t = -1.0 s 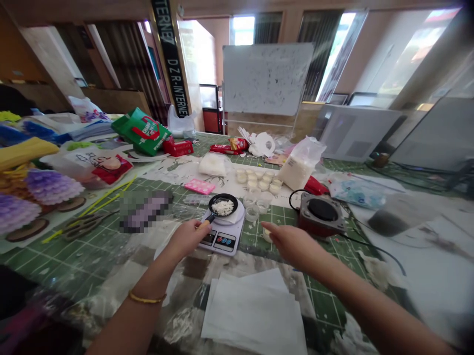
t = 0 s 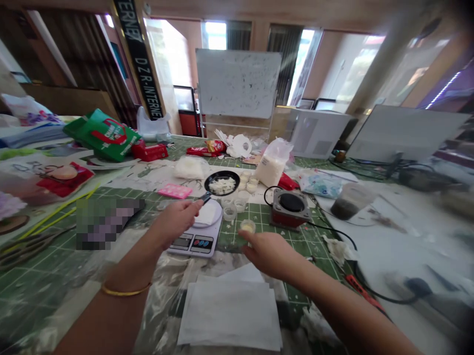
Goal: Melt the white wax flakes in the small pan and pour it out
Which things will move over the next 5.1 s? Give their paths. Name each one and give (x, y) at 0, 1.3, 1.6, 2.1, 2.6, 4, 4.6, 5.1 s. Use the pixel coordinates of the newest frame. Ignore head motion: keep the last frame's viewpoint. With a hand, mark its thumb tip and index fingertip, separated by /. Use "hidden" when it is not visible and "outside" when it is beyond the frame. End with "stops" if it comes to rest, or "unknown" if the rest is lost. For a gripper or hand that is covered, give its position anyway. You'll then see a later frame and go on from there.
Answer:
thin blue stirring stick: (291, 259) (291, 259) (291, 259) (287, 258) (298, 261) (306, 199) (313, 201) (311, 200)
right hand: (246, 246)/(239, 232) (313, 222)/(307, 210) (311, 227)/(305, 214) (312, 258)/(303, 254) (311, 259)/(305, 260) (306, 194)/(302, 197) (311, 196)/(307, 200) (310, 196)/(307, 198)

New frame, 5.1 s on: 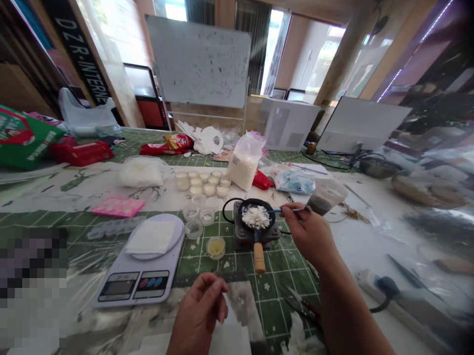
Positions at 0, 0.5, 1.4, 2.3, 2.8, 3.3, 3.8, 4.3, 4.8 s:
thin blue stirring stick: (286, 210) (275, 216) (277, 218) (270, 214) (280, 215) (272, 209) (272, 212) (275, 215) (276, 219)
left hand: (222, 279)/(220, 287) (248, 262)/(261, 268) (226, 230)/(219, 229) (229, 229)/(217, 235) (227, 235)/(216, 236) stops
right hand: (285, 210)/(281, 211) (278, 214)/(272, 215) (284, 216)/(279, 220) (273, 215)/(269, 213) (282, 214)/(279, 215) (274, 212)/(268, 207) (272, 213)/(266, 208) (278, 216)/(271, 213) (280, 220)/(274, 218)

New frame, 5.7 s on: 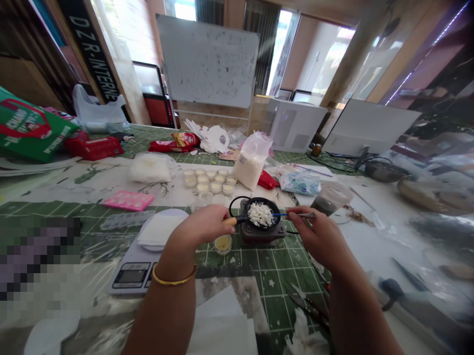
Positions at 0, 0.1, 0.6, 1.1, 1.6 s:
thin blue stirring stick: (290, 215) (294, 211) (285, 216) (279, 213) (282, 220)
right hand: (293, 214)/(288, 213) (292, 213)/(286, 211) (286, 218)/(280, 216) (284, 216)/(277, 211) (285, 218)/(278, 216)

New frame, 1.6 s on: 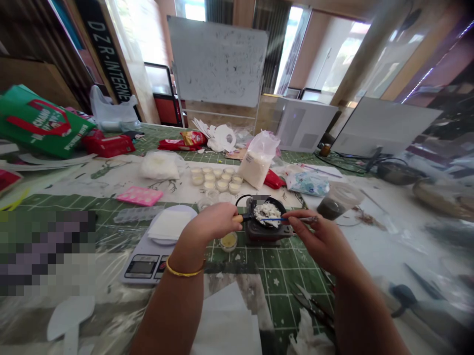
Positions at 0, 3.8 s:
thin blue stirring stick: (289, 219) (290, 206)
left hand: (242, 226)/(232, 227) (161, 155)/(205, 154)
right hand: (292, 217)/(285, 215) (291, 207)/(286, 203)

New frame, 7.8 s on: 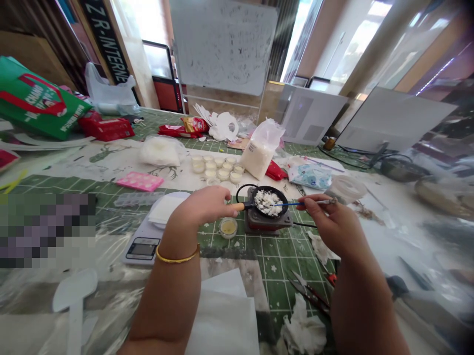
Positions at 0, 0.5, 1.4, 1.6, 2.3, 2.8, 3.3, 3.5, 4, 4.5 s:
thin blue stirring stick: (302, 203) (302, 201) (297, 201) (289, 201) (287, 197) (279, 203) (303, 200) (295, 200) (282, 198) (296, 202)
right hand: (302, 200)/(297, 203) (305, 200)/(301, 203) (297, 202)/(290, 199) (295, 201)/(289, 200) (288, 198)/(280, 193) (287, 204)/(278, 200) (302, 198)/(293, 195) (298, 198)/(289, 196) (287, 199)/(279, 195) (302, 200)/(293, 199)

